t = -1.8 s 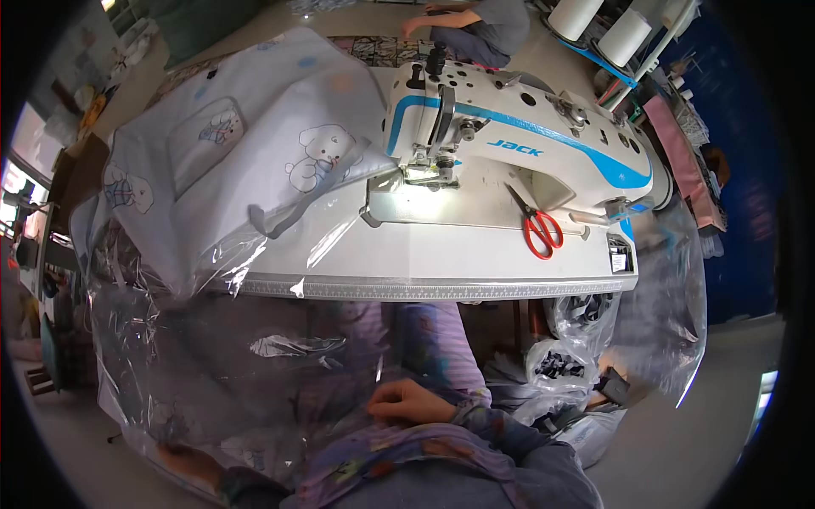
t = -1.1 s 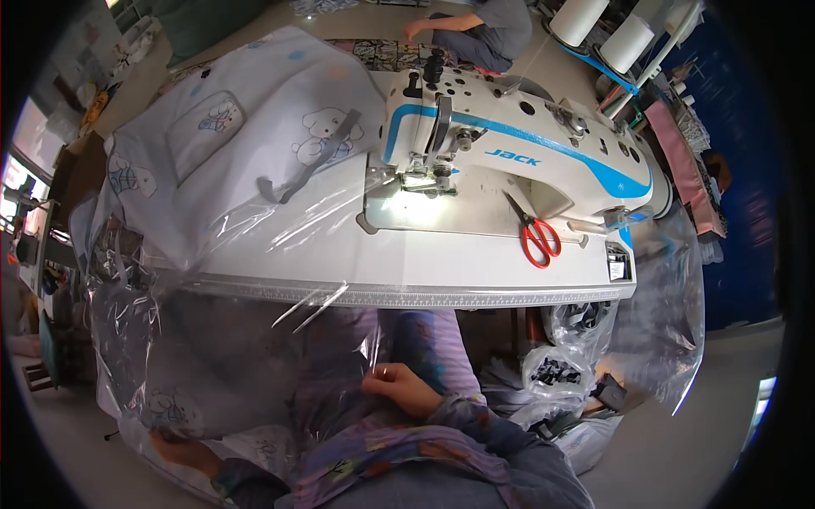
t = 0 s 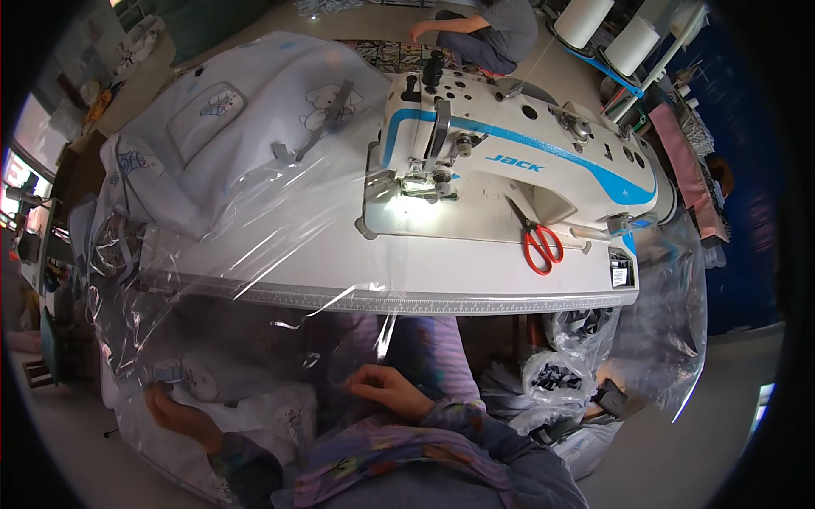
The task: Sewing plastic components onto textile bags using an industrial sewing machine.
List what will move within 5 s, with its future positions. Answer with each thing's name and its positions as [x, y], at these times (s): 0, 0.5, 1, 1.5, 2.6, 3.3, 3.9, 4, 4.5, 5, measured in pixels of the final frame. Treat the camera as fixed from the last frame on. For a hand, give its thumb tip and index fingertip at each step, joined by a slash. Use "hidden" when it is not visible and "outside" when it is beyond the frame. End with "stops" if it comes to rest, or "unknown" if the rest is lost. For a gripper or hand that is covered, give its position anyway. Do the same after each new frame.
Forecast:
printed fabric cover with clear plastic panel: [242, 255] [246, 238] [249, 223] [249, 218] [250, 203] [253, 190] [251, 171] [252, 176] [246, 173] [242, 164]
left hand: [156, 390]/[157, 379] [151, 355]/[152, 355] [390, 338]/[399, 321] [387, 325]/[396, 295] [382, 296]/[388, 266] [257, 243]/[251, 228] [380, 249]/[390, 222] [404, 266]/[403, 230] [398, 264]/[402, 222] [399, 233]/[397, 198]
right hand: [353, 389]/[349, 387] [352, 360]/[348, 364] [372, 348]/[356, 337] [375, 346]/[361, 336] [357, 364]/[346, 365] [378, 318]/[363, 314] [410, 277]/[413, 249] [420, 257]/[426, 229] [419, 244]/[421, 218] [413, 230]/[414, 205]

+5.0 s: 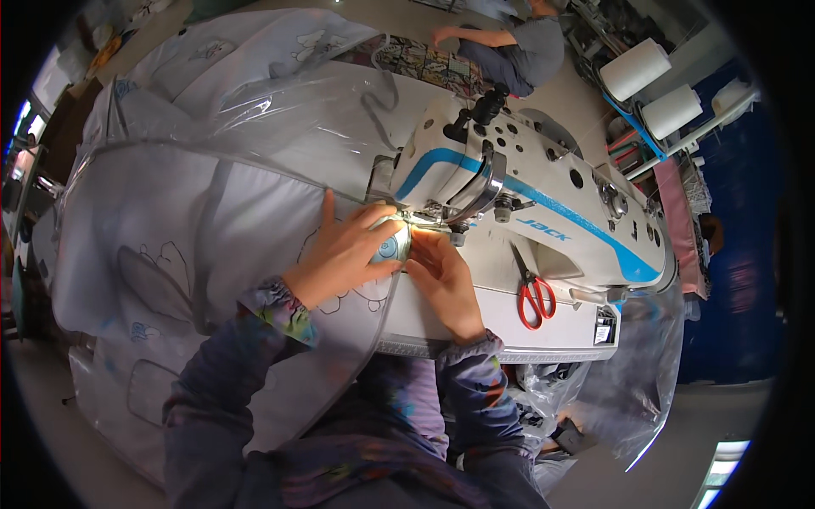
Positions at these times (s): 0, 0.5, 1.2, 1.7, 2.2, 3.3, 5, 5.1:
printed fabric cover with clear plastic panel: [229, 155] [227, 144] [226, 141] [225, 136] [232, 124] [224, 131] [284, 45] [284, 45]
red-handled scissors: [531, 290] [531, 290] [531, 290] [531, 290] [531, 292] [386, 237] [529, 291] [529, 291]
left hand: [392, 263]/[396, 224] [396, 242]/[393, 207] [398, 242]/[396, 195] [392, 231]/[391, 198] [391, 193]/[395, 175] [380, 200]/[380, 191] [131, 285]/[120, 283] [234, 345]/[215, 331]
right hand: [408, 264]/[413, 234] [455, 237]/[463, 227] [457, 251]/[458, 249] [671, 248]/[672, 253] [536, 309]/[542, 282] [401, 220]/[376, 229] [301, 141]/[320, 98] [289, 160]/[297, 118]

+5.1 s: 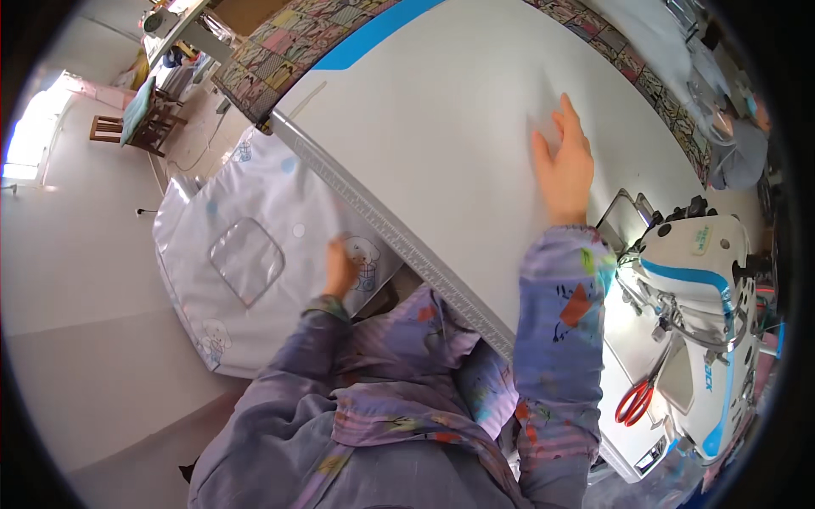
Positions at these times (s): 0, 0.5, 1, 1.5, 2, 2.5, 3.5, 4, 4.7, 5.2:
printed fabric panel with pocket: [247, 261] [247, 261] [238, 257] [237, 257] [234, 246] [203, 162] [400, 96] [445, 71] [457, 73] [464, 117]
left hand: [357, 256]/[346, 234] [351, 276]/[354, 270] [382, 271]/[384, 248] [329, 265]/[333, 268] [243, 280]/[231, 268] [379, 85]/[391, 58] [518, 151]/[526, 125] [489, 119]/[495, 101] [506, 164]/[510, 141] [572, 303]/[581, 288]
right hand: [537, 131]/[564, 96] [529, 218]/[545, 182] [531, 218]/[536, 195] [532, 215]/[534, 197] [531, 213]/[533, 197] [405, 255]/[425, 197] [385, 320]/[385, 308] outside outside unknown

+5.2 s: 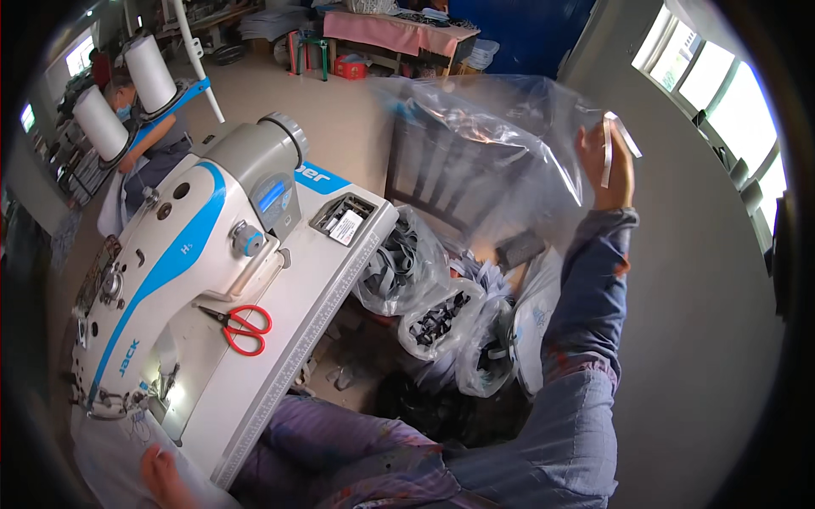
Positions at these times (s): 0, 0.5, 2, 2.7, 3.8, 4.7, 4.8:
printed fabric panel with pocket: [140, 473] outside outside outside outside outside outside
clear plastic sheet: [503, 153] [633, 371] outside [166, 508] outside outside outside
left hand: [166, 459]/[163, 447] [477, 394]/[430, 297] unknown

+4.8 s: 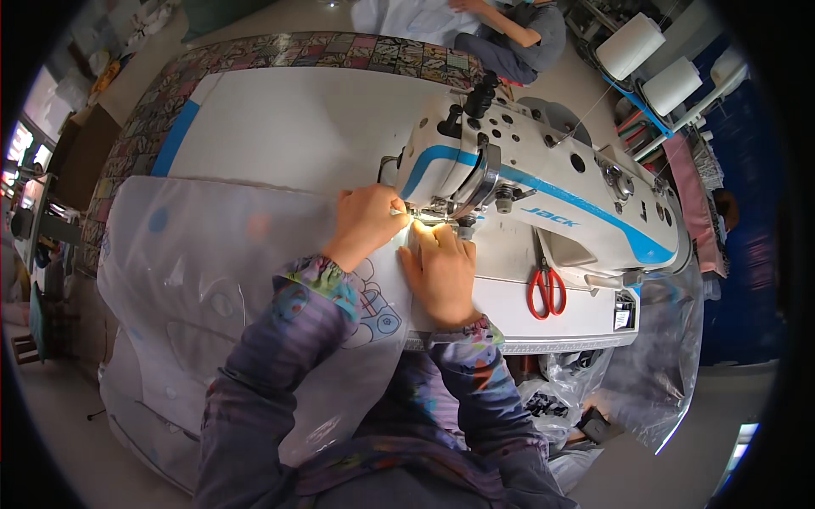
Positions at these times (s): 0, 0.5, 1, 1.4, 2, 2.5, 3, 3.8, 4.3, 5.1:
red-handled scissors: [545, 281] [545, 281] [545, 281] [545, 281] [545, 281] [545, 281] [534, 276] [342, 226] [483, 296] [517, 283]
printed fabric panel with pocket: [216, 305] [223, 298] [221, 307] [226, 316] [225, 309] [223, 294] [208, 290] [202, 281] [235, 284] [256, 320]
clear plastic sheet: [236, 293] [240, 285] [238, 294] [237, 306] [239, 298] [238, 285] [222, 275] [216, 266] [241, 288] [268, 316]
left hand: [401, 216]/[399, 213] [405, 202]/[403, 195] [402, 243]/[401, 221] [398, 323]/[399, 289] [406, 306]/[406, 273] [403, 258]/[403, 237] [389, 138]/[374, 138] [334, 221]/[331, 215] [316, 226]/[308, 206] [363, 330]/[372, 319]
right hand: [405, 251]/[416, 226] [467, 225]/[475, 219] [406, 368]/[404, 367] [343, 436]/[331, 434] [376, 411]/[358, 409] [381, 370]/[368, 358] [539, 290]/[546, 263] [351, 202]/[329, 214] [474, 305]/[485, 279] [617, 356]/[614, 357]

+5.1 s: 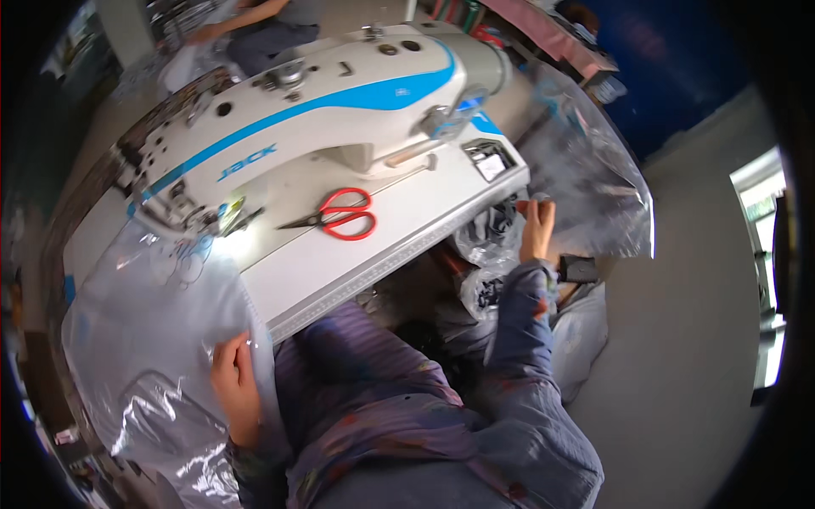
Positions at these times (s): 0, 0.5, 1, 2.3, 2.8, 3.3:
printed fabric panel with pocket: [159, 388] [138, 399] [132, 404] [152, 390] stops
clear plastic sheet: [172, 382] [138, 392] [134, 394] [153, 376] [157, 378] [160, 377]
gray fabric strap: [520, 207] [408, 252] [253, 313] [197, 359] [194, 353] [190, 349]
left hand: [242, 347]/[242, 333] [193, 305]/[195, 301] [194, 302]/[189, 307] [252, 332]/[249, 330] [262, 334]/[254, 313] [263, 320]/[256, 308]
right hand: [526, 201]/[525, 203] [207, 322]/[204, 317] [276, 349]/[273, 347] [261, 295]/[267, 293] [298, 370]/[295, 364] [303, 398]/[276, 367]

